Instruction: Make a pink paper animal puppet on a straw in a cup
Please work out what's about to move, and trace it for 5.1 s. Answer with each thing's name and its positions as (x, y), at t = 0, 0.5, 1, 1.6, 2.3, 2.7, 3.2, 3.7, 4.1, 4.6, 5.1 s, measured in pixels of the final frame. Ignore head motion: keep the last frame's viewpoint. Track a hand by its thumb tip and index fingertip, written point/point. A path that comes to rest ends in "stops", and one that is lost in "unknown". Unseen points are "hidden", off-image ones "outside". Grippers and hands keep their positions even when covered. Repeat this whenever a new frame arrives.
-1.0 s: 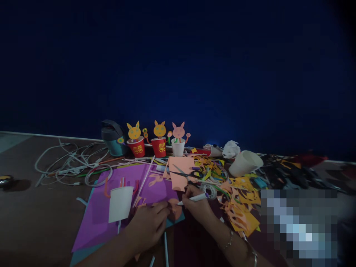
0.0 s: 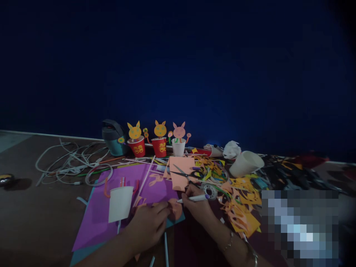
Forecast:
left hand: (164, 219)/(173, 215) (164, 219)/(172, 215) (164, 219)/(172, 215) (164, 219)/(166, 221) stops
right hand: (183, 194)/(189, 199) (185, 193)/(191, 199) (186, 195)/(191, 199) (179, 198)/(186, 202) (179, 199)/(185, 204) (180, 201)/(185, 204) (180, 200)/(185, 204) (180, 201)/(185, 205) (180, 200)/(186, 204) (179, 200)/(185, 204) (182, 196)/(187, 201)

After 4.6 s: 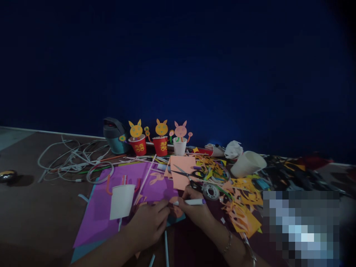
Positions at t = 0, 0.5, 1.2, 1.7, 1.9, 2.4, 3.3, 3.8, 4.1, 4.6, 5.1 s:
white marker with purple end: (191, 202) (194, 200) (192, 199) (192, 200) (191, 200) (191, 202) (201, 196) (213, 195) (227, 178) (246, 175) (241, 175)
left hand: (164, 219)/(168, 219) (165, 218)/(168, 220) (164, 218)/(168, 219) (165, 218)/(167, 220) (165, 218)/(168, 219) (164, 217)/(168, 218) (164, 218)/(171, 216) (162, 206)/(166, 206) (161, 201)/(164, 202) (155, 210)/(157, 208) (157, 207)/(159, 204)
right hand: (180, 199)/(186, 204) (183, 195)/(188, 200) (181, 196)/(187, 201) (180, 196)/(186, 201) (179, 197)/(185, 202) (178, 198)/(184, 203) (189, 193)/(194, 198) (198, 182)/(197, 190) (222, 168)/(215, 168) (240, 164)/(233, 164) (236, 164)/(227, 164)

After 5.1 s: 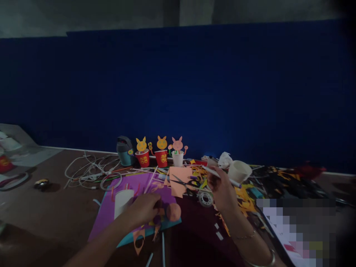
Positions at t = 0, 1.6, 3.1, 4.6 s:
white marker with purple end: (220, 177) (207, 189) (196, 179) hidden
right hand: (216, 168)/(210, 168) (197, 181)/(195, 183) (202, 184)/(197, 179) unknown

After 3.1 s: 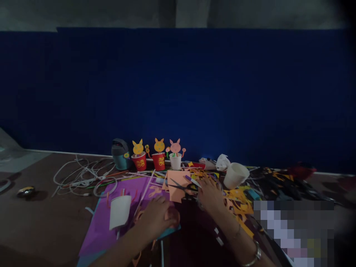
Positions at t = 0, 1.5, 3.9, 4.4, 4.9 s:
white marker with purple end: (195, 182) hidden (197, 175) stops
white paper cup with pink straws: (120, 211) hidden (159, 200) (159, 205) (156, 203)
left hand: (172, 217)/(173, 209) (204, 192)/(205, 194) (161, 175)/(162, 170) (162, 183)/(164, 179) (167, 177)/(171, 170)

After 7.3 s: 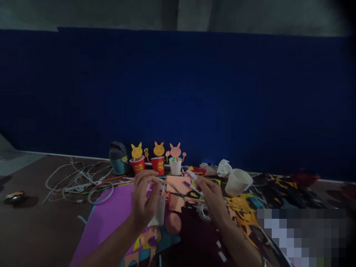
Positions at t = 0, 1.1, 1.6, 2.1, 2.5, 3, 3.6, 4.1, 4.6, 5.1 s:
white paper cup with pink straws: (157, 213) (157, 210) (166, 216) (171, 224) (170, 222) (173, 223) (177, 226) (181, 246) (178, 232) (177, 228)
thin white tape roll: (194, 177) (210, 188) stops
left hand: (158, 183)/(161, 185) (155, 184)/(150, 191) (167, 192)/(168, 193) (170, 199)/(172, 198) (169, 198)/(171, 199) (171, 202)/(174, 200) (175, 195)/(173, 199) (183, 212)/(179, 211) (181, 202)/(174, 200) (178, 197)/(176, 192)
right hand: (197, 180)/(196, 189) (187, 185)/(186, 189) (179, 192)/(180, 196) (181, 196)/(181, 201) (182, 201)/(181, 206) (182, 197)/(182, 201) (182, 195)/(181, 195) (180, 213)/(183, 211) (180, 198)/(183, 200) (182, 194)/(183, 196)

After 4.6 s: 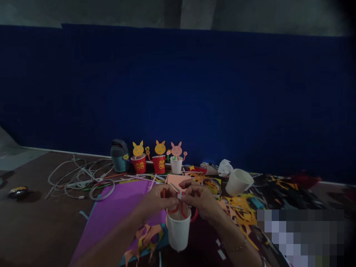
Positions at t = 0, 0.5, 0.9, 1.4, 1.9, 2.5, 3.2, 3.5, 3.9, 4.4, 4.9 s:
white paper cup with pink straws: (179, 230) (178, 226) (173, 214) (168, 200) (169, 200) (171, 202) (171, 202) (171, 202) (171, 203) (170, 201) (165, 210)
left hand: (182, 201)/(175, 199) (179, 195)/(177, 190) (176, 191)/(174, 193) (175, 195)/(177, 198) (177, 197)/(175, 202) (177, 199)/(177, 204) (174, 199)/(177, 202) (174, 199)/(178, 201) (176, 199)/(178, 203) (175, 198)/(177, 202) (171, 186)/(172, 190)
right hand: (181, 197)/(184, 199) (183, 193)/(184, 194) (184, 188)/(184, 188) (182, 192)/(181, 197) (182, 193)/(180, 198) (182, 195)/(180, 199) (181, 194)/(178, 199) (182, 194)/(179, 199) (183, 195)/(181, 200) (183, 194)/(181, 200) (189, 186)/(188, 191)

